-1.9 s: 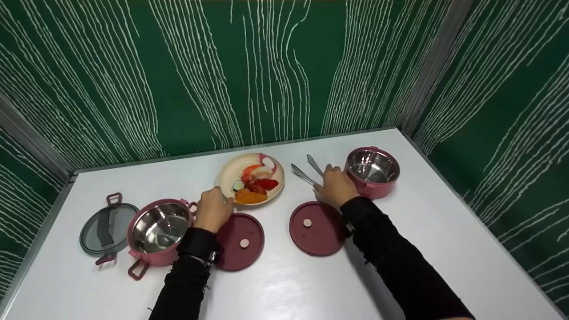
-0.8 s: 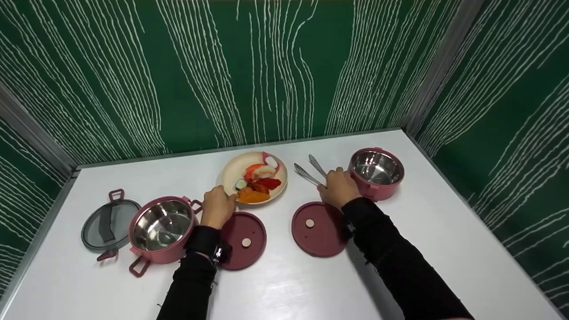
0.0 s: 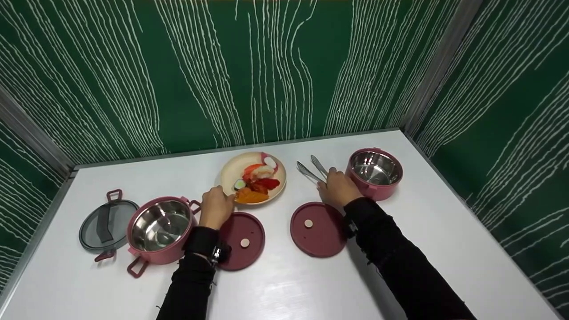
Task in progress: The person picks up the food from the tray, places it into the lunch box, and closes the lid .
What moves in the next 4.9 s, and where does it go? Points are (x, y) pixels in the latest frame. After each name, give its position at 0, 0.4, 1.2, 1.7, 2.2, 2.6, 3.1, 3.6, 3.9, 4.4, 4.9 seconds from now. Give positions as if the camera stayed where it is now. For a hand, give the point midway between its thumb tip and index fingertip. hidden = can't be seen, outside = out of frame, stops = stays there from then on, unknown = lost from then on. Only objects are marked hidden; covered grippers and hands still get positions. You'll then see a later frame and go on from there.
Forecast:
metal tongs: (318, 173) (318, 173) (316, 173) (311, 171) (299, 175) (287, 175) stops
right hand: (336, 179) (336, 177) (333, 176) (328, 176) (314, 180) (304, 180) stops

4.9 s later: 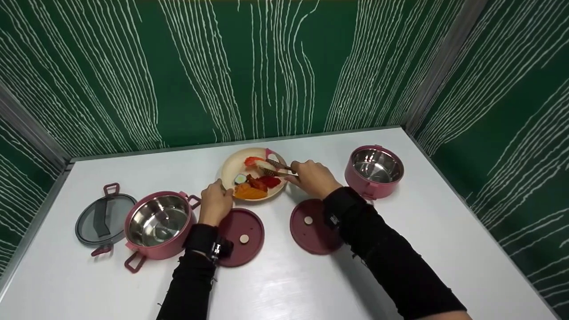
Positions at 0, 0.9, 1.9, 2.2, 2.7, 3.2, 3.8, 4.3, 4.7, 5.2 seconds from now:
metal tongs: (285, 171) (287, 172) (308, 161) (325, 157) (360, 156) (388, 159) (393, 167) (397, 173) (394, 173) (391, 164)
white shrimp sushi with red tail: (264, 165) (266, 165) (283, 153) (300, 146) (335, 144) (365, 147) (372, 155) (376, 165) (374, 171) (374, 173)
right hand: (301, 175) (303, 176) (327, 168) (343, 165) (375, 162) (405, 170) (414, 177) (418, 183) (415, 182) (413, 175)

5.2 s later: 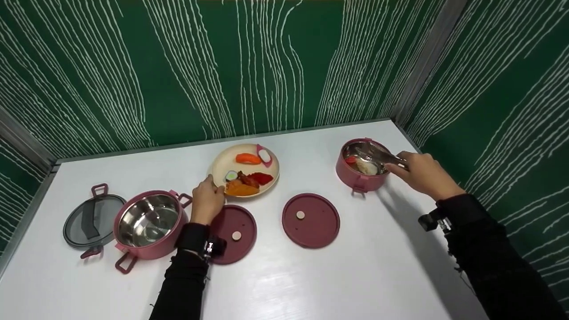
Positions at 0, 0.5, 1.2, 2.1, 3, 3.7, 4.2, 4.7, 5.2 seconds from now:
metal tongs: (380, 156) (347, 154) (293, 172) (283, 175) (278, 178) (289, 165) (314, 155) (347, 150) (373, 151)
red tuna sushi: (262, 178) (262, 178) (262, 178) (262, 178) (260, 175) (268, 162) (292, 149) (324, 142) (351, 142)
right hand: (402, 167) (363, 163) (311, 177) (300, 180) (296, 181) (308, 171) (333, 162) (360, 153) (390, 160)

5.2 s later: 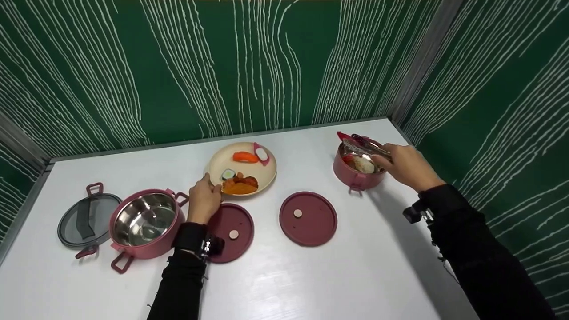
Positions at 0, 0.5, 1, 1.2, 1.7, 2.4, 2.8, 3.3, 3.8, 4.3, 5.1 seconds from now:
metal tongs: (370, 149) (374, 157) (374, 161) (374, 162) (372, 156) (353, 152) (323, 155) (280, 182) (265, 189) (261, 189) (256, 189)
red tuna sushi: (349, 140) (356, 150) (354, 156) (353, 158) (351, 163) stops
right hand: (387, 158) (394, 166) (392, 170) (391, 170) (392, 167) (366, 156) (341, 165) (299, 186) (284, 194) (281, 193) (277, 192)

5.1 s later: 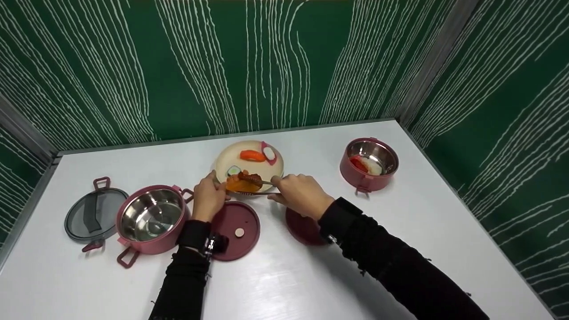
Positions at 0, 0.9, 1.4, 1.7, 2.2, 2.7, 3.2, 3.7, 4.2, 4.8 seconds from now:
metal tongs: (263, 188) (264, 186) (266, 185) (268, 184) (275, 180) (299, 168) (337, 159) (378, 153) (395, 156) (393, 159)
flat yellow-orange food slice: (242, 186) (243, 185) (243, 184) (244, 184) (250, 180) (272, 166) (311, 153) (350, 144) (375, 146) (380, 149)
left hand: (232, 174) (232, 174) (232, 174) (231, 174) (231, 172) (235, 170) (274, 156) (334, 154) (362, 158) (364, 157)
right hand: (285, 191) (286, 189) (287, 189) (289, 189) (295, 185) (320, 175) (357, 167) (395, 163) (416, 165) (419, 166)

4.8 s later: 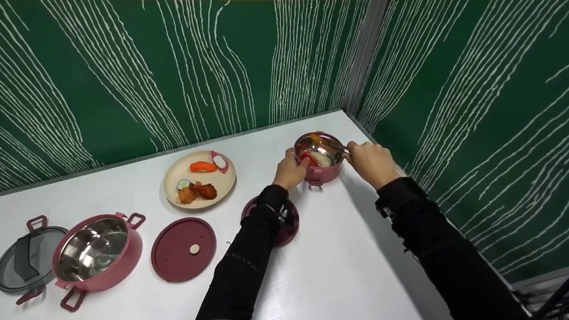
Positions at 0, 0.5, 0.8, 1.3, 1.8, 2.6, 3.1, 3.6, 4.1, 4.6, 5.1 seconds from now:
metal tongs: (337, 149) (336, 155) (336, 156) (331, 158) (317, 158) (305, 158) (300, 155) (275, 156) (239, 175) (229, 189) (224, 191)
flat yellow-orange food slice: (319, 142) (321, 149) (323, 152) (321, 155) (300, 160) stops
small pink steel-lined lunch box bowl: (318, 157) (319, 158) (319, 158) (314, 160) (301, 161) (287, 162) stops
left hand: (311, 151) (312, 153) (311, 153) (305, 154) (291, 156) (276, 157) (247, 157) (187, 160) (171, 176) (174, 181) (176, 185)
right hand: (360, 152) (359, 156) (358, 157) (353, 160) (339, 161) (326, 162) (319, 159) (292, 159) (260, 178) (249, 191) (245, 195)

